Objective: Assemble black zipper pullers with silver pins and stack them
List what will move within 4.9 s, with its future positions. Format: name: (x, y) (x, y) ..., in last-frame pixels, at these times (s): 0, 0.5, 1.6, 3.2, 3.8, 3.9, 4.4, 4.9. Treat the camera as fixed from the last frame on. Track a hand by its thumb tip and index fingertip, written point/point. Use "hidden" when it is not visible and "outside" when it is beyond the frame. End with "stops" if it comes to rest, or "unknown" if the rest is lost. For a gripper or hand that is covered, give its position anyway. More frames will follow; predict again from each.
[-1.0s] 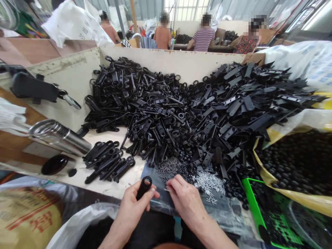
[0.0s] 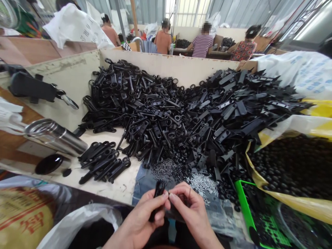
black ring-ended zipper puller: (158, 196) (164, 199) (167, 197) (154, 193) stops
left hand: (170, 194)/(164, 200) (175, 196)/(164, 202) (167, 208)/(166, 188) (157, 194)/(162, 193) (161, 193)/(163, 192) (160, 193)/(162, 191) stops
right hand: (172, 194)/(170, 198) (177, 202)/(174, 199) (171, 198)/(170, 202) (169, 206)/(161, 192) (177, 207)/(162, 198) (176, 205)/(162, 195) (172, 208)/(161, 202) (168, 205)/(160, 207)

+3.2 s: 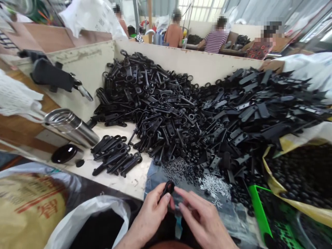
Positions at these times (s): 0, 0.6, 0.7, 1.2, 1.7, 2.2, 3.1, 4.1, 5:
black ring-ended zipper puller: (168, 190) (170, 190) (169, 190) (169, 190) (168, 190) (168, 189) (171, 193) (169, 178) hidden
thin metal pin tool: hidden (175, 196) (174, 193) (172, 195) (172, 194) (172, 195) hidden (183, 193) (165, 177)
left hand: (173, 191)/(175, 191) (176, 191)/(176, 190) (176, 190)/(175, 189) (174, 189)/(174, 189) (174, 189)/(173, 188) (173, 189)/(174, 192) (175, 197)/(176, 187) (155, 187)/(168, 169) unknown
right hand: (185, 204)/(176, 190) (192, 206)/(176, 196) (190, 204)/(175, 192) (185, 206)/(174, 199) (182, 203)/(173, 204) (182, 203)/(172, 199) (185, 205)/(186, 212) (192, 202)/(180, 194) (171, 180)/(169, 184)

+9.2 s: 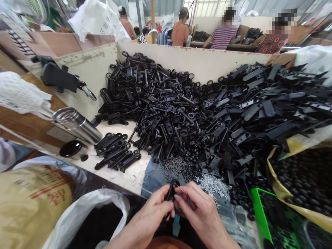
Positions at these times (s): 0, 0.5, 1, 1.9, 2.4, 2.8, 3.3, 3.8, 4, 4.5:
black ring-ended zipper puller: (171, 193) (170, 193) (169, 193) (168, 190) (169, 189) (168, 189) (168, 189) (179, 194) (150, 170) (169, 182)
thin metal pin tool: hidden hidden hidden (175, 195) (173, 195) (170, 195) (171, 194) (189, 180) (195, 174) (213, 160)
left hand: (173, 204)/(172, 186) (174, 198)/(178, 193) (172, 194)/(176, 192) (173, 190)/(173, 186) (174, 190)/(172, 186) (174, 188)/(170, 185) (172, 190)/(169, 183) (173, 207)/(177, 196) (160, 177)/(156, 166) (178, 174)/(172, 172)
right hand: (179, 194)/(175, 193) (178, 198)/(172, 201) (177, 196)/(172, 199) (185, 205)/(173, 198) (183, 206)/(173, 198) (181, 212)/(171, 200) (180, 210)/(171, 202) (187, 248)/(187, 213) (213, 218)/(208, 211) (218, 167)/(215, 170)

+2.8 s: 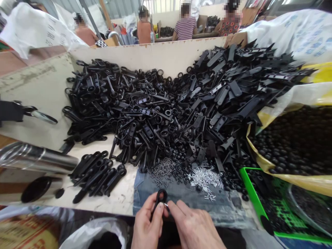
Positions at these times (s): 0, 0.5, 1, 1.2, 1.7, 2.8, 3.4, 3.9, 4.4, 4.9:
black ring-ended zipper puller: (159, 201) (161, 200) (172, 200) (137, 185) (157, 194) (162, 195) (162, 191) (164, 195) (160, 204) (169, 202)
thin metal pin tool: (165, 205) (167, 203) (180, 182) (186, 174) (199, 154) hidden (188, 200) (185, 196) (182, 192) (179, 188)
left hand: (164, 200)/(163, 194) (165, 200)/(161, 193) (169, 218)/(171, 205) (148, 191)/(144, 178) (164, 183)/(159, 181) (160, 194)/(158, 183) (162, 194)/(161, 183) (162, 201)/(151, 174) (156, 218)/(148, 183) (161, 217)/(170, 211)
right hand: (180, 219)/(168, 209) (179, 217)/(168, 212) outside/(186, 220) (210, 218)/(204, 211) (205, 160)/(203, 163) (172, 207)/(171, 210) (171, 209)/(175, 215) (167, 206)/(173, 202) (151, 212)/(162, 214) (161, 211)/(165, 211)

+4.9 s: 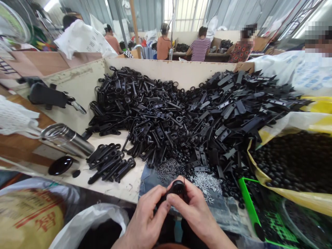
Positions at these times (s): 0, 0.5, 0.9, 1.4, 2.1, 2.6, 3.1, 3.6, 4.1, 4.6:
black ring-ended zipper puller: (173, 192) (128, 178) (123, 167) (128, 165) stops
thin metal pin tool: (184, 180) (163, 167) (152, 161) (176, 168) (174, 133) hidden hidden hidden hidden hidden
black zipper puller half: hidden hidden (149, 163) (174, 165) (164, 179) (164, 181) (166, 182) (169, 197) (169, 198) (172, 203)
black ring-ended mating piece: hidden hidden hidden hidden hidden (181, 134) (181, 174) (173, 187) (172, 193) (175, 199)
left hand: (167, 200)/(175, 197) (130, 183)/(130, 181) (119, 168)/(116, 156) (131, 166)/(131, 149) (167, 168)/(168, 165) (165, 173)/(167, 167) (174, 179)/(171, 169) (171, 185)/(175, 182) (173, 194)/(177, 187) (179, 206)/(182, 198)
right hand: (168, 195)/(171, 197) (162, 192)/(160, 176) (152, 167)/(151, 164) (177, 168)/(171, 165) (174, 138)/(173, 134) (180, 136)/(179, 136) (182, 171)/(177, 170) (183, 185)/(173, 179) (183, 190)/(172, 188) (192, 205)/(176, 194)

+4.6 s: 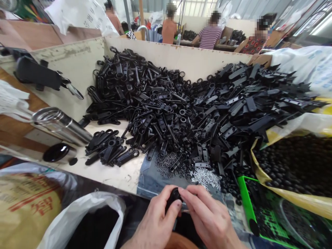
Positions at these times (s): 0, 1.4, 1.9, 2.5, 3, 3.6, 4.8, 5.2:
thin metal pin tool: hidden hidden hidden (176, 171) (185, 174) hidden (186, 173) (186, 175)
black zipper puller half: (173, 198) (158, 204) (160, 199) (160, 184) (174, 173) (177, 172) (157, 178) (157, 181)
black ring-ended mating piece: (175, 194) (161, 196) (163, 193) (163, 181) (177, 173) (179, 172) (158, 174) (159, 176)
left hand: (179, 200)/(182, 193) (168, 207)/(169, 203) (167, 200)/(157, 189) (163, 183)/(162, 189) (168, 175)/(171, 176) (172, 174)/(174, 175) (170, 175)/(168, 181) (171, 178)/(169, 185)
right hand: (193, 201)/(178, 190) (166, 193)/(158, 189) (166, 195)/(161, 184) (182, 169)/(173, 160) (186, 174)/(183, 177) (189, 175)/(186, 180) (171, 176)/(170, 178) (172, 180)/(171, 183)

